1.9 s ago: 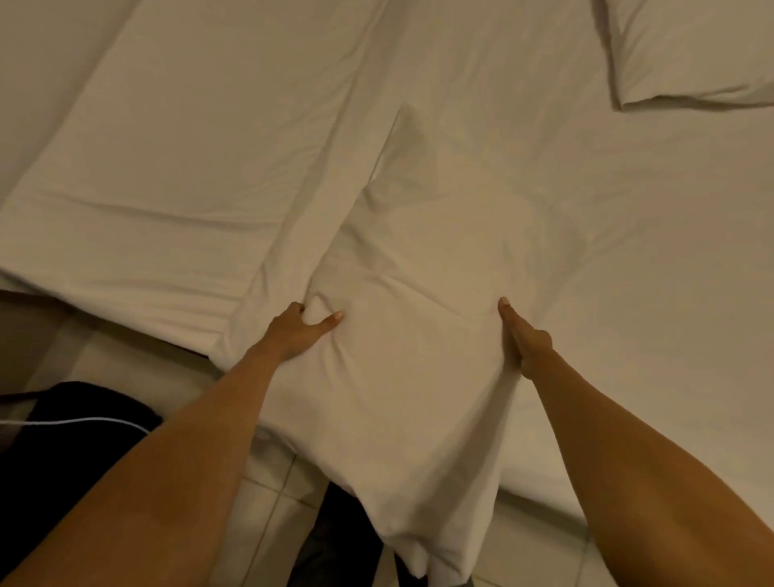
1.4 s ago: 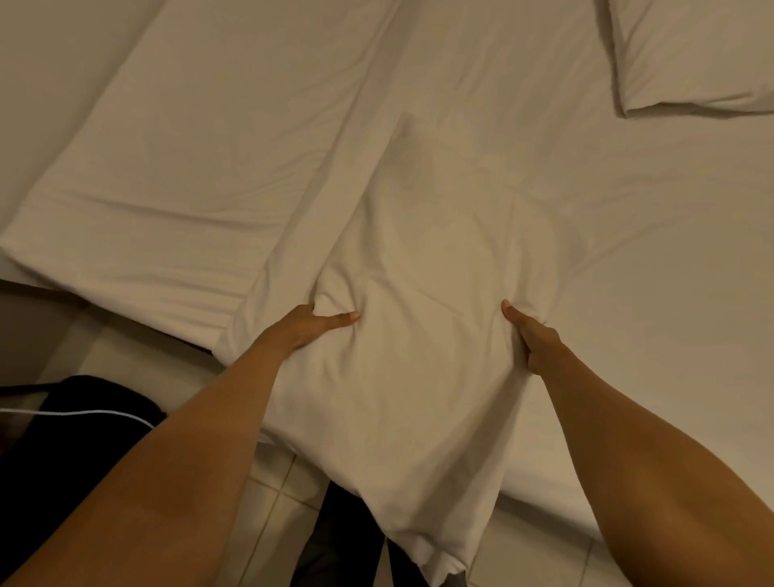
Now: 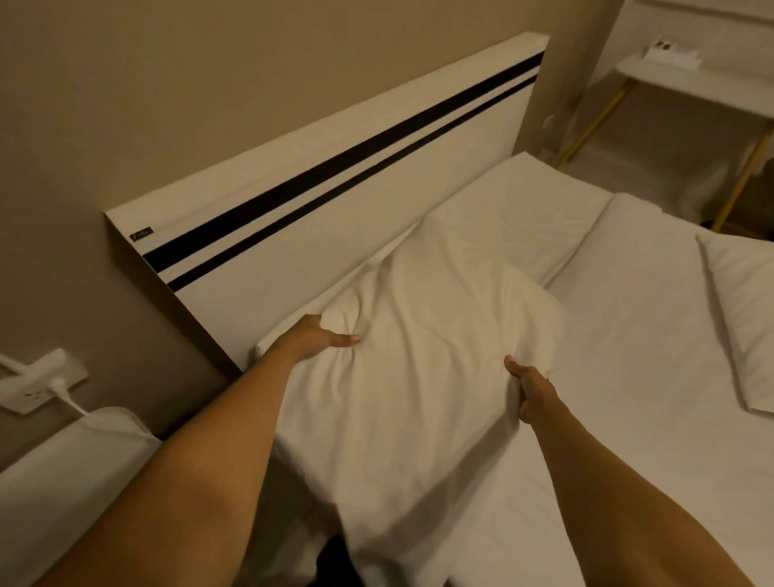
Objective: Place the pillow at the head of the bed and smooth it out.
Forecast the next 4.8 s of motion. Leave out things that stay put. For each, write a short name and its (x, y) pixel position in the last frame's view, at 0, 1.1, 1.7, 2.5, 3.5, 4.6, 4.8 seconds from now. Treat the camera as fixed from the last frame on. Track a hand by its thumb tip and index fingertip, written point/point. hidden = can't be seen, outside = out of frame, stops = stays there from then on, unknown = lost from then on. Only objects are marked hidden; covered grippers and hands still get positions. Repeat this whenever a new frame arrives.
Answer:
white pillow: (421, 375) (383, 288) (377, 297) stops
left hand: (366, 336)/(339, 324) (349, 256)/(336, 255) (339, 269)/(329, 269) (349, 268)/(336, 263) (342, 289)/(326, 291) (377, 313)/(354, 307) (381, 327)/(360, 320)
right hand: (500, 354)/(518, 372) (436, 284)/(449, 299) (431, 294)/(443, 306) (378, 251)/(379, 238) (392, 254)/(392, 241) (406, 279)/(402, 264) (390, 298)/(385, 286)

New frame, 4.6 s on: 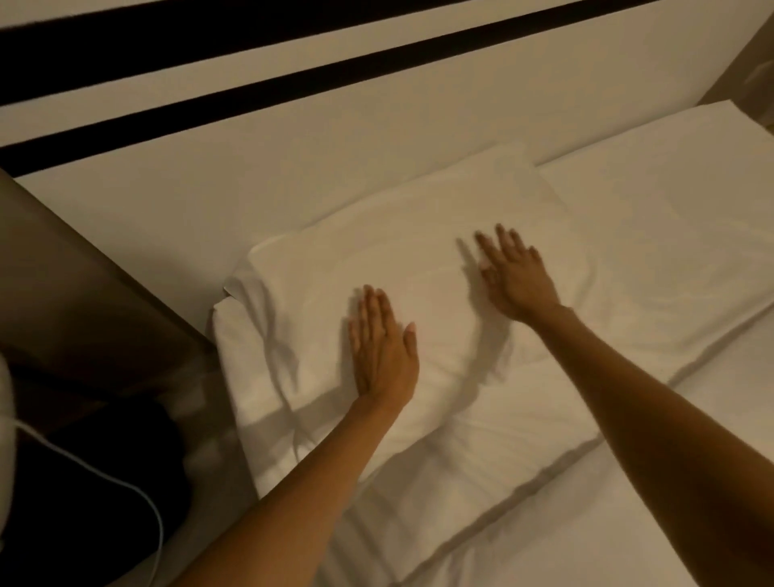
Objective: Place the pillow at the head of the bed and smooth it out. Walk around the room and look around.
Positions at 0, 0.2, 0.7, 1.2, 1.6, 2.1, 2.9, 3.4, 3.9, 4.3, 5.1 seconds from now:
left hand: (410, 318)/(374, 291) (412, 342)/(382, 314) (372, 266)/(333, 249) (307, 277)/(272, 262) (301, 215)/(268, 190) outside unknown
right hand: (484, 264)/(483, 233) (444, 291)/(441, 265) (496, 234)/(501, 207) (515, 230)/(533, 211) (548, 167)/(580, 145) outside unknown

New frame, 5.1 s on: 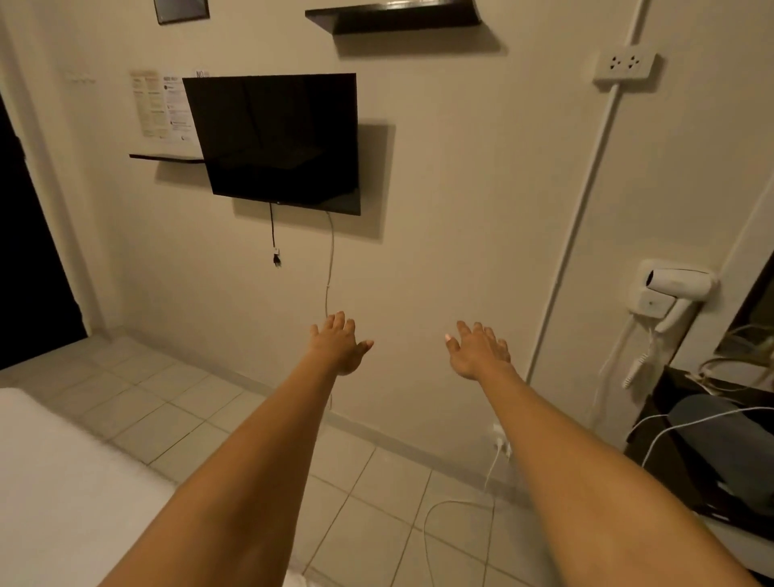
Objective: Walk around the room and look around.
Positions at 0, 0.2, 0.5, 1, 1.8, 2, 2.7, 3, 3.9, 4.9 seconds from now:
left hand: (369, 339)/(349, 315) (374, 316)/(354, 296) (369, 282)/(348, 268) (337, 258)/(315, 249) (216, 257)/(191, 249) (179, 238)/(153, 230) (78, 215)/(48, 208) (21, 213)/outside outside outside
right hand: (449, 336)/(463, 322) (441, 317)/(451, 306) (426, 278)/(433, 271) (379, 251)/(381, 247) (251, 236)/(249, 233) (220, 224)/(220, 221) (119, 205)/(118, 200) (66, 203)/(64, 198) outside outside

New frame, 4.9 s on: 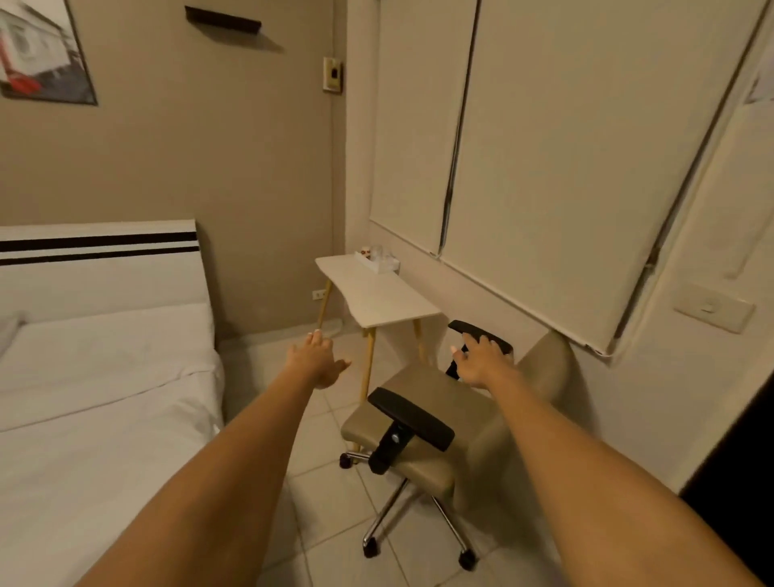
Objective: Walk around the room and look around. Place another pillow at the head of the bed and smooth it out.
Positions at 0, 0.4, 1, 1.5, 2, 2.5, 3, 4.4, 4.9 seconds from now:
white pillow: (137, 499) (137, 499) (137, 499) (137, 499) (137, 499) (137, 499) (98, 517) (80, 407) (98, 336)
left hand: (349, 359)/(327, 334) (279, 327)/(250, 315) (114, 373)/(65, 374) (34, 395)/outside (17, 463)/outside (35, 547)/outside outside outside (14, 351)/(18, 372)
right hand: (454, 347)/(466, 334) (378, 296)/(383, 287) (237, 311)/(239, 304) (166, 323)/(168, 318) (112, 366)/(110, 363) (89, 429)/(87, 425) (83, 453)/(94, 447) (82, 346)/(86, 347) (105, 289)/(108, 292)

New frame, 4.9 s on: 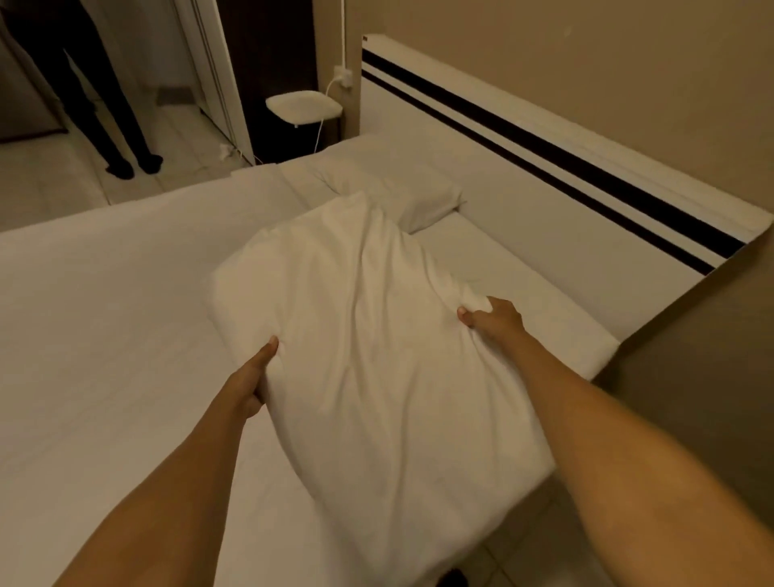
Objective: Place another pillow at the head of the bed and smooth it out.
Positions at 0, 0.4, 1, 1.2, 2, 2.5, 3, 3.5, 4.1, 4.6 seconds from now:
white pillow: (381, 375) (454, 339) (490, 300) (492, 293) (487, 287) stops
left hand: (281, 334)/(283, 348) (380, 290)/(372, 307) (437, 256)/(424, 277) (447, 252)/(433, 273) (445, 258)/(432, 273) (440, 245)/(426, 231) (493, 242)/(490, 231) (488, 240)/(489, 230) (451, 233)/(448, 224) (490, 249)/(494, 238)
right hand: (460, 309)/(468, 308) (532, 275)/(534, 277) (551, 246)/(553, 248) (548, 244)/(550, 247) (528, 240)/(533, 243) (524, 237)/(531, 230) (508, 257)/(515, 250) (511, 260)/(522, 255) (539, 301)/(553, 299) (499, 268)/(512, 264)

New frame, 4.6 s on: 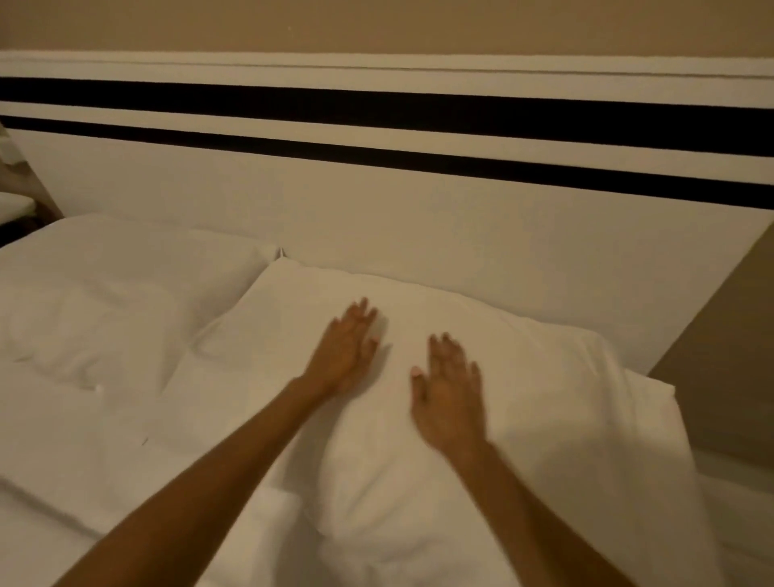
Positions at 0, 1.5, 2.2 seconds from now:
left hand: (375, 337)/(370, 308) (292, 397)/(283, 366) (429, 332)/(420, 308)
right hand: (418, 371)/(433, 343) (488, 490)/(508, 455) (464, 358)/(473, 332)

